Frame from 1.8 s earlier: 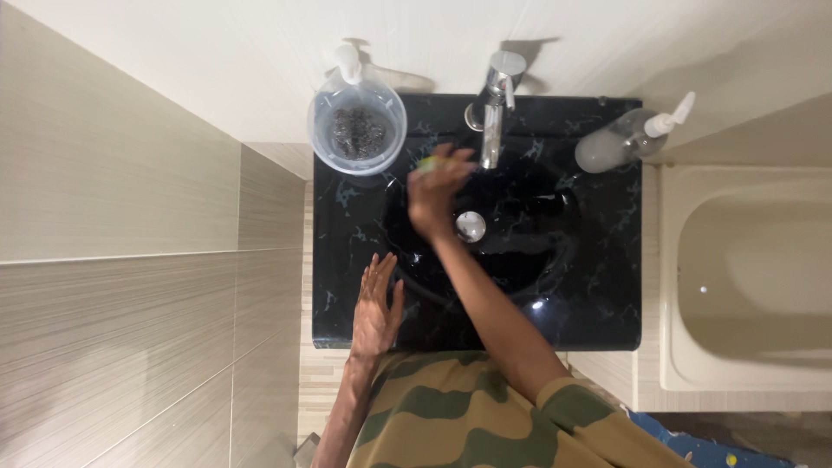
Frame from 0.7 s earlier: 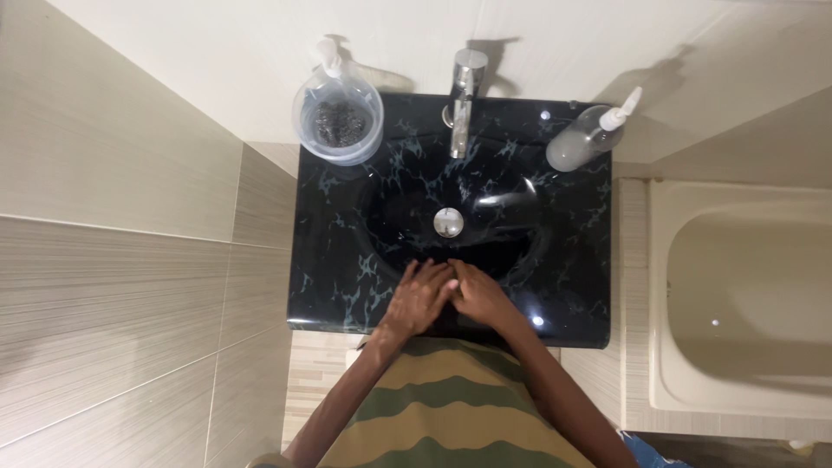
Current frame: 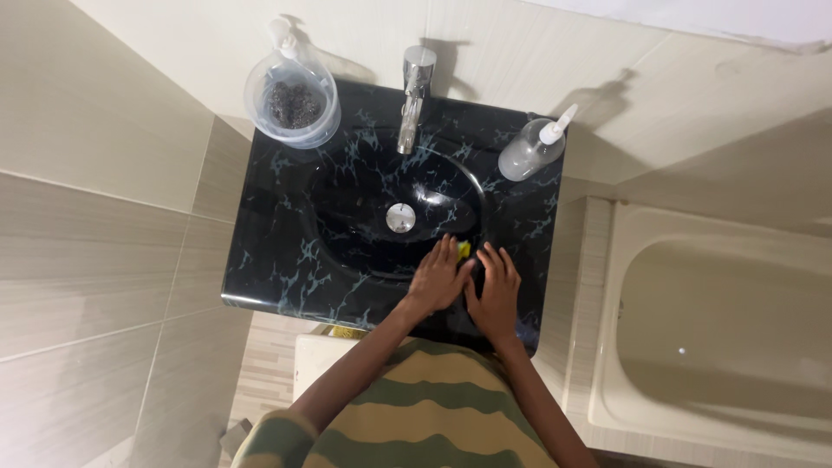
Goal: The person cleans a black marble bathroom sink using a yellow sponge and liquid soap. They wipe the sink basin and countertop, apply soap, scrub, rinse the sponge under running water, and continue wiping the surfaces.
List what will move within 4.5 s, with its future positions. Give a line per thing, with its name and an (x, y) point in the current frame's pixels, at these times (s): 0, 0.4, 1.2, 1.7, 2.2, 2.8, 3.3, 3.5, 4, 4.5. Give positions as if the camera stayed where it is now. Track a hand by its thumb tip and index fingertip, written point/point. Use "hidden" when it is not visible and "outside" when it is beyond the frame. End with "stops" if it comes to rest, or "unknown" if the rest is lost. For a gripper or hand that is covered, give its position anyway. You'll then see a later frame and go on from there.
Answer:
yellow sponge: (462, 250) (440, 172) (422, 158) (436, 168) (429, 157) (459, 173) (362, 215) (324, 231) hidden hidden
left hand: (470, 265)/(449, 237) (467, 176)/(422, 171) (438, 154)/(397, 165) (458, 166)/(416, 173) (453, 161)/(403, 166) (477, 181)/(454, 165) (392, 278)/(395, 259) (306, 243)/(309, 222) (293, 191)/(299, 176) (303, 185)/(309, 171)
right hand: (468, 277)/(483, 249) (480, 273)/(491, 248) (474, 279)/(469, 256) (477, 279)/(471, 258) (474, 274)/(473, 253) (467, 274)/(468, 258) (384, 262)/(387, 241) (323, 237)/(331, 213) (369, 144)/(389, 131) (334, 146)/(347, 120)

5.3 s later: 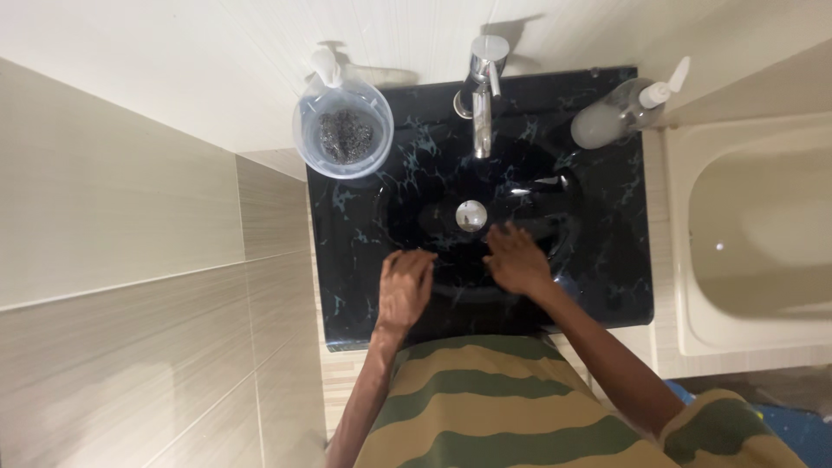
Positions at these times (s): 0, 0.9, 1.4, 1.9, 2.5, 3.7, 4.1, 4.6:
yellow sponge: hidden hidden hidden (553, 245) (611, 228) hidden hidden hidden
left hand: (430, 264)/(431, 254) (474, 282)/(469, 275) (506, 284)/(497, 274) (515, 265)/(507, 271) (594, 250)/(548, 229) (527, 134)/(478, 150) (487, 124)/(441, 154) (582, 222)/(529, 210)
right hand: (481, 260)/(485, 233) (501, 279)/(499, 256) (526, 287)/(521, 261) (551, 254)/(550, 218) (602, 250)/(602, 219) (612, 251)/(609, 215) (608, 253)/(605, 219) (618, 254)/(616, 218)

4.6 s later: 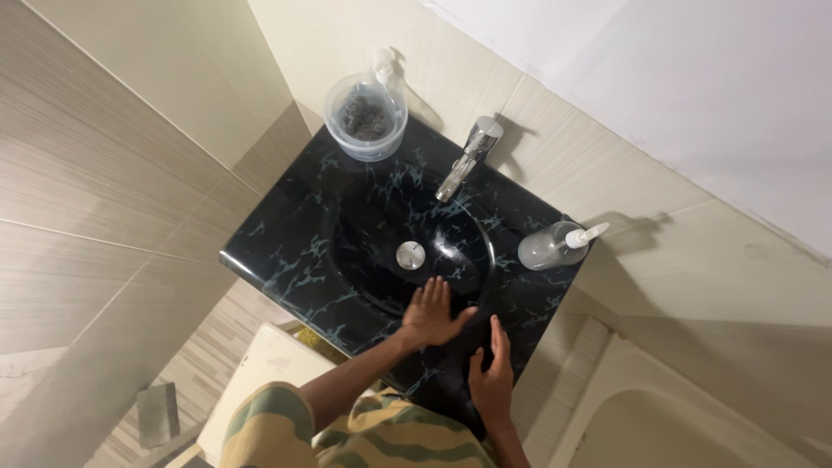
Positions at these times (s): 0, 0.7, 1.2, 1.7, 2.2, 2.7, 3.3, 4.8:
left hand: (475, 310)/(447, 279) (466, 299)/(452, 270) (433, 175)/(397, 167) (459, 321)/(445, 297) (460, 312)/(456, 294) (337, 259)/(344, 246) (314, 219)/(324, 201) (312, 206)/(324, 186)
right hand: (477, 345)/(495, 316) (482, 340)/(514, 315) (483, 340)/(514, 317) (481, 341)/(498, 315) (450, 336)/(459, 298) (340, 271)/(357, 244) (371, 182)/(409, 185) (346, 256)/(374, 252)

